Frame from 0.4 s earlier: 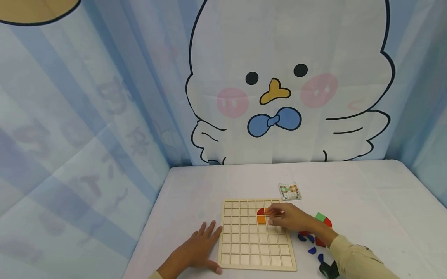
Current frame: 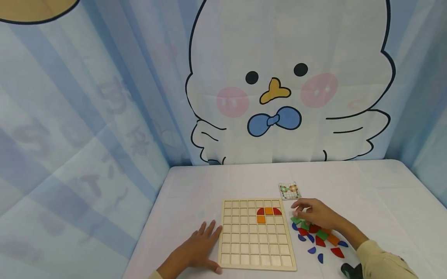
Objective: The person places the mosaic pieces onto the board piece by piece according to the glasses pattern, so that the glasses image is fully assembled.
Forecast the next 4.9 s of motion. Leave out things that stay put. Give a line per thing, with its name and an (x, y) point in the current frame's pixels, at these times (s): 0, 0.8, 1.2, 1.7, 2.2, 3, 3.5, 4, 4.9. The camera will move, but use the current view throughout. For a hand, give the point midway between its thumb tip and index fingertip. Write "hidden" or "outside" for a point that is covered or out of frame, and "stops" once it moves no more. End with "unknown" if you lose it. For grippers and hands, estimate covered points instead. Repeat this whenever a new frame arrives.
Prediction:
red quarter-circle tile: (314, 229) (314, 229) (314, 229) (314, 227) (312, 225) (303, 221) (295, 220) (285, 220) (264, 227)
right hand: (291, 211) (308, 226) (309, 228) (309, 229) (306, 225) (300, 223) (293, 221) (284, 220) (265, 229)

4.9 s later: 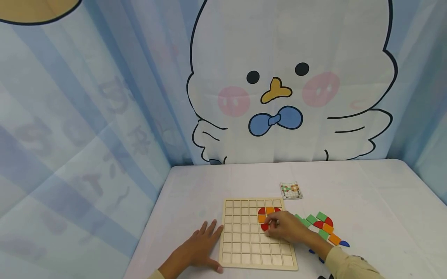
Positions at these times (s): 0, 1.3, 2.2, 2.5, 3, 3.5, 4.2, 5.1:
orange square tile: (335, 239) (335, 239) (335, 239) (335, 239) (333, 238) (333, 238) (334, 237) (325, 232)
right hand: (266, 228) (265, 227) (301, 222) (326, 229) (331, 236) (331, 238) (329, 236) (322, 233)

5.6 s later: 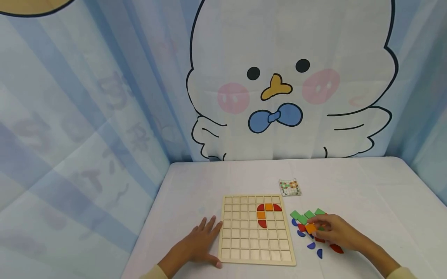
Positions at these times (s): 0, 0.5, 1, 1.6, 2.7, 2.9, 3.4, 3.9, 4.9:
orange square tile: (311, 228) (300, 224) (289, 225) (280, 224) (273, 223) stops
right hand: (309, 228) (299, 224) (288, 223) (281, 224) (274, 223) (272, 223) (272, 225) (272, 225) (277, 222)

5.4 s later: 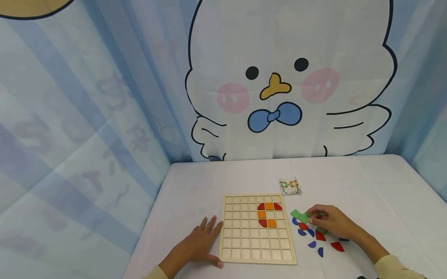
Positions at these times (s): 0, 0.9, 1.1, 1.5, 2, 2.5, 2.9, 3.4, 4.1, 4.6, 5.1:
red quarter-circle tile: (303, 226) (303, 226) (302, 225) (302, 225) (303, 222) (299, 223) (297, 224) (292, 223) (287, 221) (283, 220) (281, 220)
right hand: (305, 217) (299, 226) (299, 226) (299, 227) (297, 225) (294, 226) (292, 226) (289, 224) (285, 221) (281, 221) (280, 221)

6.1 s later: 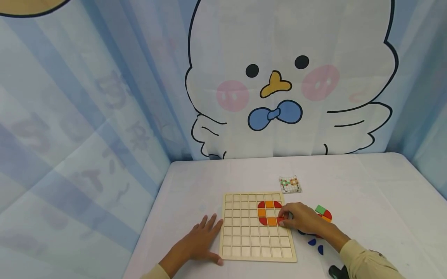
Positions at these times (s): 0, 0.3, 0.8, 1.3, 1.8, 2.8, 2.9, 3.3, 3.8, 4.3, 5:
orange square tile: (326, 219) (326, 219) (326, 219) hidden hidden (324, 221) (325, 221) (325, 221) (324, 220) (316, 213) (300, 211)
right hand: (279, 220) (279, 221) (279, 220) (284, 214) (307, 212) (322, 220) (322, 220) (323, 222) (320, 220) (312, 213) (298, 211)

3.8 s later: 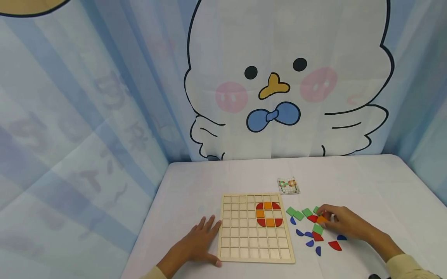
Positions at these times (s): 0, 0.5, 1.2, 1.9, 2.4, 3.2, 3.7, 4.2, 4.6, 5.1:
orange square tile: (321, 221) (313, 214) (298, 212) (288, 213) (283, 212) (278, 213) stops
right hand: (318, 220) (310, 214) (296, 212) (288, 213) (283, 212) (278, 212) stops

